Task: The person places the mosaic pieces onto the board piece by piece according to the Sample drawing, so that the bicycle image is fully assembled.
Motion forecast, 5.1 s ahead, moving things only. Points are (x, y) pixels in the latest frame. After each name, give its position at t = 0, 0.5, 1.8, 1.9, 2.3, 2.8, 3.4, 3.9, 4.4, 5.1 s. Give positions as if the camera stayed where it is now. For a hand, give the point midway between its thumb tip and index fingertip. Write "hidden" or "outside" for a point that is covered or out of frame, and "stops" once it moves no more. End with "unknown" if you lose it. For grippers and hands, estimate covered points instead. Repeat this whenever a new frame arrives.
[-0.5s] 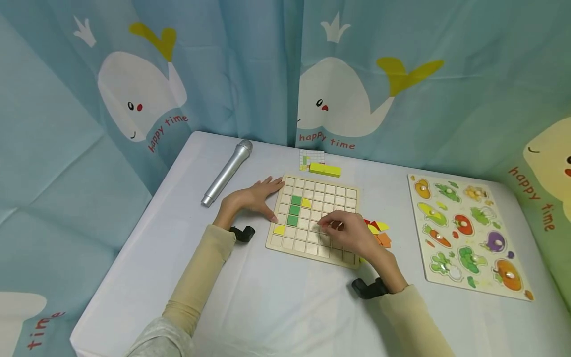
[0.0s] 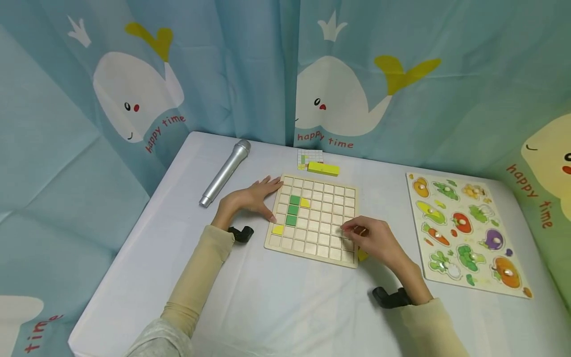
yellow quarter-circle mosaic piece: hidden hidden (362, 229) (358, 230) (341, 230) (323, 228) (305, 226) (292, 228) (287, 230) (288, 231)
right hand: (356, 233) (377, 230) (375, 228) (371, 228) (355, 228) (337, 227) (318, 225) (303, 226) (298, 229) (297, 229)

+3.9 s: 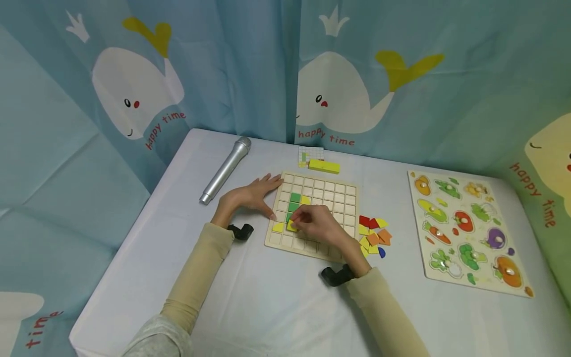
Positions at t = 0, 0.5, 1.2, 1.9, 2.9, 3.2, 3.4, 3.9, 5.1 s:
right hand: (304, 224) (299, 227) (298, 227) (314, 226) (370, 224) (376, 226) (375, 230) (374, 232) (367, 225)

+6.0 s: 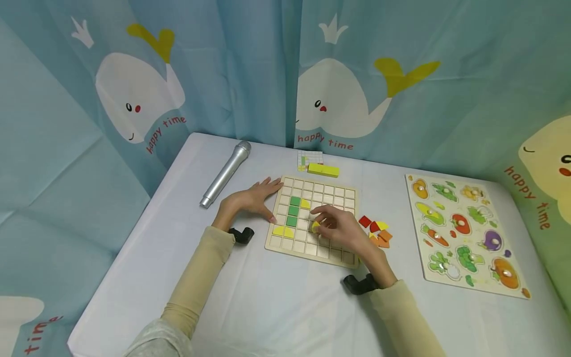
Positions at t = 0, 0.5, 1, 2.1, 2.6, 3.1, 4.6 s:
yellow quarter-circle mosaic piece: (316, 226) (295, 230) (280, 235) (275, 239) stops
right hand: (325, 223) (306, 229) (291, 233) (284, 241) (286, 239) (293, 235) (390, 226)

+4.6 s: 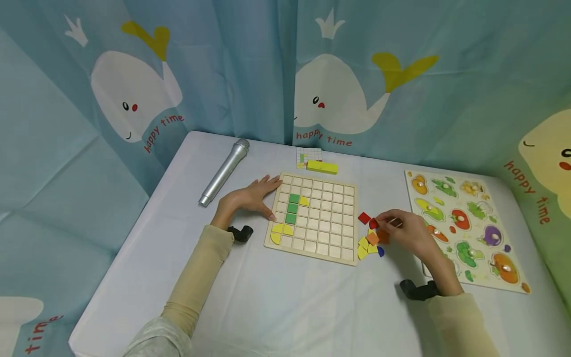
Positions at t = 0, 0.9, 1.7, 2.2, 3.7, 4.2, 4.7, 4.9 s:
yellow quarter-circle mosaic piece: hidden (381, 222) (377, 225) (355, 229) (290, 238) (286, 241) stops
right hand: (390, 223) (391, 223) (388, 224) (366, 229) (304, 236) (299, 239) stops

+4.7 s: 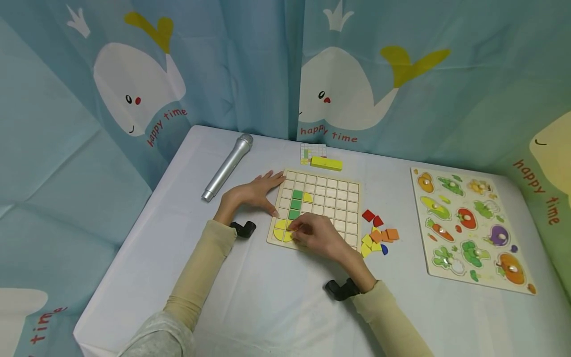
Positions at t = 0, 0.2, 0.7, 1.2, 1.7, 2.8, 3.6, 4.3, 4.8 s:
right hand: (302, 234) (303, 232) (304, 231) (291, 226) (296, 226) (359, 224) (404, 228) (403, 237) (401, 236)

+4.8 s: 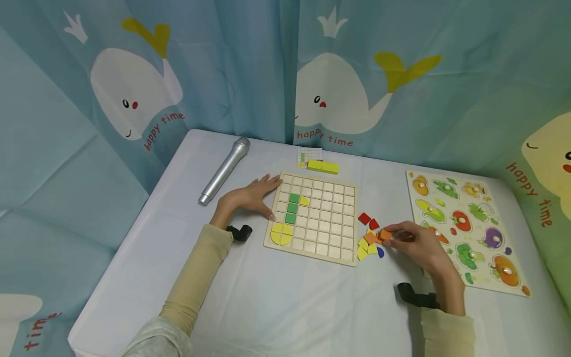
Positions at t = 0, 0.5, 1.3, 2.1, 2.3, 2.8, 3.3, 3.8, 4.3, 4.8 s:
orange square mosaic piece: (385, 235) (371, 230) (342, 230) (312, 229) (307, 229) (300, 231) stops
right hand: (397, 238) (382, 233) (354, 233) (324, 231) (317, 232) (309, 233) (308, 234) (322, 231) (344, 233) (367, 237)

